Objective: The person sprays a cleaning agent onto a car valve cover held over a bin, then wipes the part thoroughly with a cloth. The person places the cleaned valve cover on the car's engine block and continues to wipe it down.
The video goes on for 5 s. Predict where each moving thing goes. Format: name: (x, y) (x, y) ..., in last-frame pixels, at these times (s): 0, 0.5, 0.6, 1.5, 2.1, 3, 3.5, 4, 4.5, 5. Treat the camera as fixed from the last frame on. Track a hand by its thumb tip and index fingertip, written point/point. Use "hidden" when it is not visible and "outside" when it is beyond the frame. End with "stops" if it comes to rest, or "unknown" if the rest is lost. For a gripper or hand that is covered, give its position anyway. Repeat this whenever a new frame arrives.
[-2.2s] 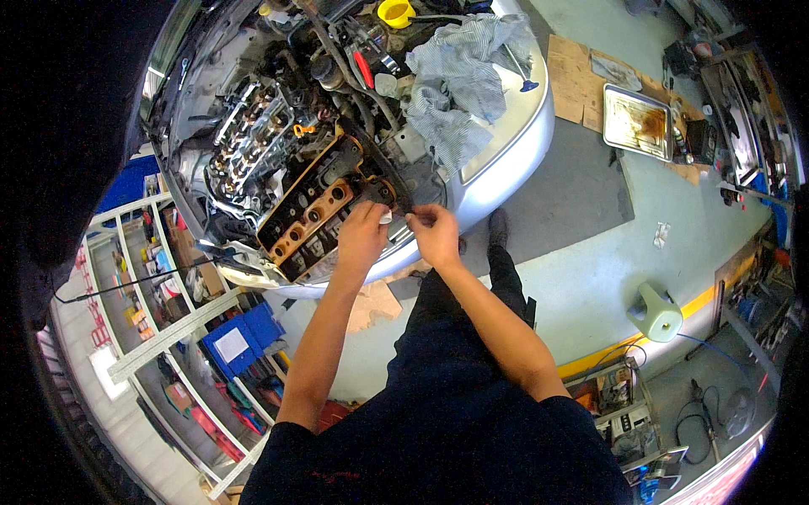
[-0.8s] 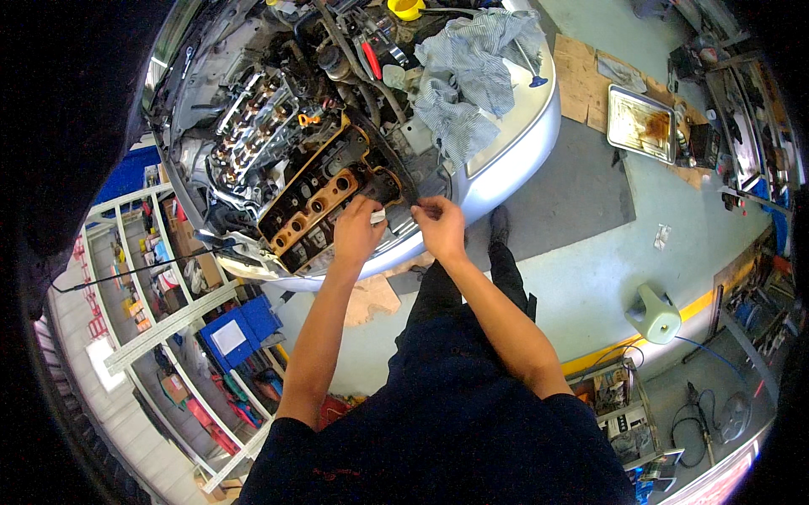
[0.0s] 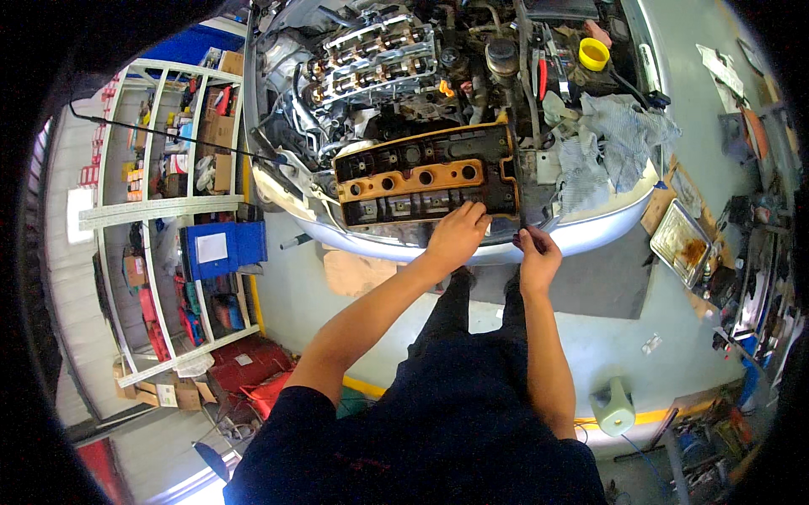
black and orange valve cover: (427, 177) (429, 178) (430, 178) (460, 175) (427, 179) (420, 179) (421, 179) (424, 178) (421, 179) (418, 179)
stained white paper towel: (487, 227) (413, 230) hidden hidden (351, 219) (350, 213) (353, 208) (352, 205) (351, 203) (357, 225)
left hand: (480, 230)/(483, 220) (408, 236)/(414, 223) (398, 236)/(405, 225) (359, 237)/(362, 230) (347, 225)/(351, 218) (353, 210)/(349, 213) (357, 207)/(353, 207) (357, 203)/(352, 202) (353, 203)/(352, 198) (357, 214)/(354, 211)
right hand: (523, 232)/(525, 229) (532, 232)/(534, 229) (535, 230)/(536, 228) (556, 227)/(554, 226) (416, 226)/(421, 223) (398, 226)/(399, 225) (397, 225)/(402, 222) (400, 224)/(406, 221) (399, 222)/(402, 223) (397, 222)/(396, 222)

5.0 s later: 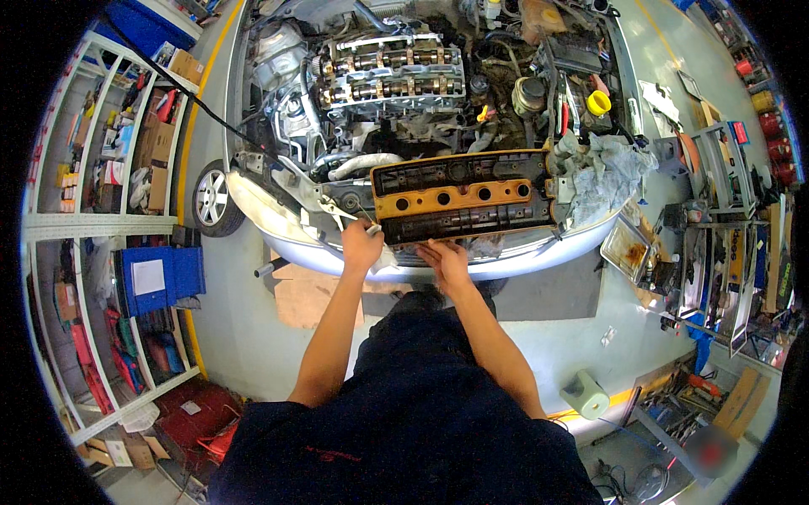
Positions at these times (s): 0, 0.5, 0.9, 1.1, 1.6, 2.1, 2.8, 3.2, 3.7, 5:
stained white paper towel: (378, 245) (392, 261) (413, 268) (424, 273) (485, 279) (556, 274) (552, 265) (561, 253) (566, 252) (553, 223)
left hand: (379, 232)/(372, 229) (384, 245)/(373, 246) (404, 249)/(401, 248) (416, 259)/(408, 253) (470, 266)/(465, 257) (564, 308)/(569, 277) (548, 252)/(540, 243) (552, 242)/(544, 239) (551, 286)/(559, 252) (536, 224)/(529, 201)
right hand: (432, 239)/(428, 240) (430, 238)/(427, 240) (433, 241)/(429, 241) (436, 255)/(432, 254) (499, 276)/(499, 272) (562, 281)/(556, 277) (563, 265)/(558, 253) (562, 272)/(571, 240) (586, 249)/(568, 235) (574, 247)/(568, 244)

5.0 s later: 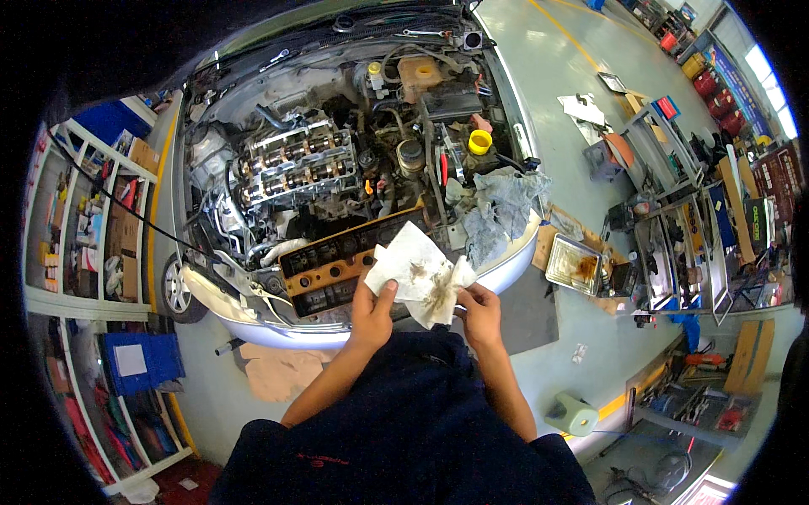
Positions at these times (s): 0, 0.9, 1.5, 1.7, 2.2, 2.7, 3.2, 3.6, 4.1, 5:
stained white paper towel: (421, 274) (493, 271) (485, 300) (489, 298) (478, 300) (471, 306) (449, 321) (435, 335) (391, 348) (318, 274)
left hand: (389, 281)/(386, 262) (476, 297)/(470, 245) (468, 296)/(471, 287) (472, 295)/(472, 279) (471, 313)/(478, 283) (465, 310)/(466, 295) (456, 302)/(459, 299) (437, 320)/(428, 308) (392, 334)/(388, 330) (318, 281)/(315, 269)
right hand: (457, 289)/(452, 288) (498, 296)/(499, 282) (502, 308)/(505, 298) (510, 296)/(502, 294) (480, 325)/(492, 295) (484, 316)/(486, 303) (460, 303)/(464, 288) (446, 315)/(444, 317) (396, 323)/(398, 325) (375, 324)/(375, 322)

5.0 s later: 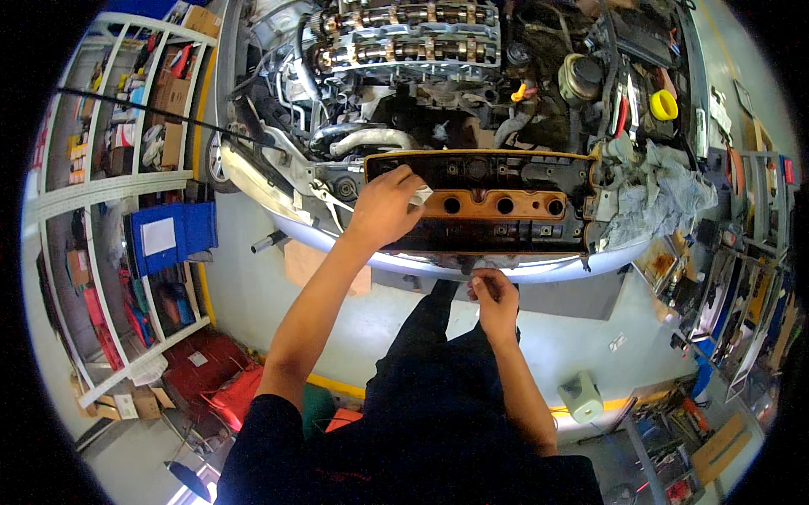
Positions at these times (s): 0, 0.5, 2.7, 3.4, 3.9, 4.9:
black and orange valve cover: (480, 203) (480, 203) (500, 200) (503, 196) (504, 198) (497, 200)
stained white paper towel: (421, 196) (427, 195) (488, 186) (511, 190) (536, 184) (540, 163)
left hand: (418, 205)/(418, 187) (427, 200)/(431, 185) (493, 190)/(495, 182) (517, 193)/(518, 185) (542, 189)/(542, 181) (542, 212)/(545, 208)
right hand: (475, 279)/(474, 274) (491, 271)/(492, 262) (493, 253)/(497, 246) stops

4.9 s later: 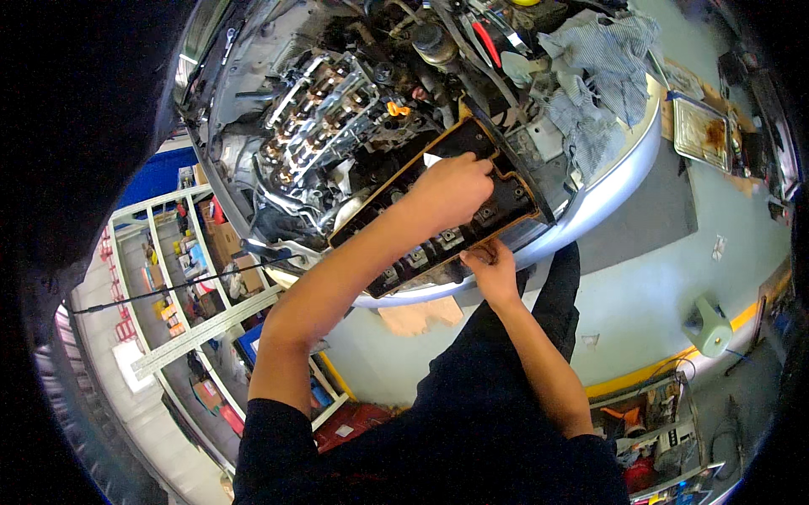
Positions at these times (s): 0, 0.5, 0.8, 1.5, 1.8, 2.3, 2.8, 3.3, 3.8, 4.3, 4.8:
stained white paper towel: (434, 160) (447, 158) (446, 176) (423, 313) (434, 308) (446, 313) (510, 270) (532, 281) (521, 262) (476, 228) (479, 220)
left hand: (467, 199)/(472, 193) (478, 205)/(478, 200) (440, 185)/(443, 171) (413, 295)/(407, 282) (423, 292)/(432, 271) (441, 283)/(467, 282) (503, 271)/(497, 263) (516, 274)/(509, 262) (533, 254)/(523, 247) (483, 226)/(468, 216) (483, 223)/(469, 210)
right hand: (463, 255)/(470, 243) (466, 252)/(472, 240) (473, 260)/(477, 249) (430, 280)/(434, 276) (438, 283)/(441, 275) (456, 294)/(444, 287) (510, 246)/(505, 235) (523, 261)/(515, 248) (529, 244)/(522, 238) (525, 205)/(522, 195) (538, 205)/(535, 194)

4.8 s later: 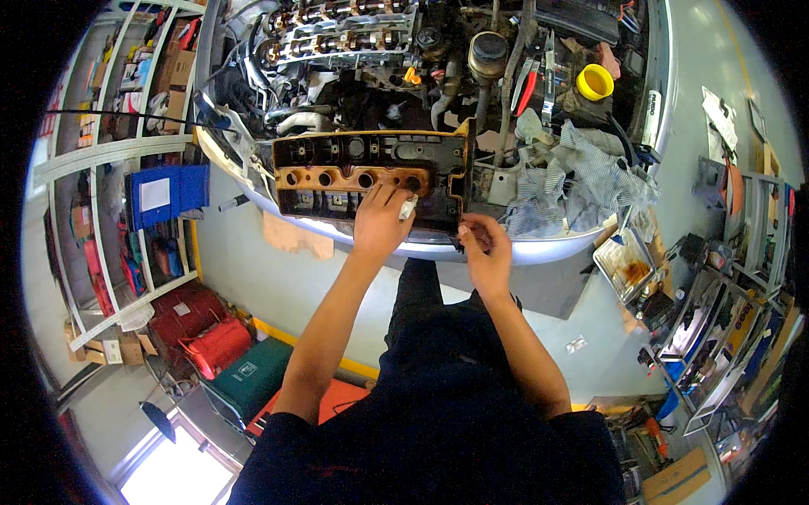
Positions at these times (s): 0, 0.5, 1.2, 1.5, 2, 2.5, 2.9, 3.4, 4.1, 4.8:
stained white paper towel: (408, 208) (418, 208) (411, 209) (374, 206) (320, 202) (291, 199) (310, 198) (308, 201) (285, 218) (389, 271)
left hand: (410, 212)/(407, 196) (418, 208)/(418, 194) (402, 209)/(410, 194) (366, 204)/(371, 192) (315, 200)/(320, 188) (285, 201)/(289, 191) (303, 202)/(307, 190) (302, 207)/(308, 190) (285, 217)/(277, 213) (393, 268)/(390, 260)
right hand: (461, 230)/(464, 220) (447, 235)/(473, 207) (448, 236)/(475, 203) (449, 236)/(479, 205) (454, 234)/(484, 202) (455, 235)/(490, 199) (457, 233)/(489, 199) (456, 232)/(487, 198) (450, 232)/(484, 198) (468, 254)/(465, 245)

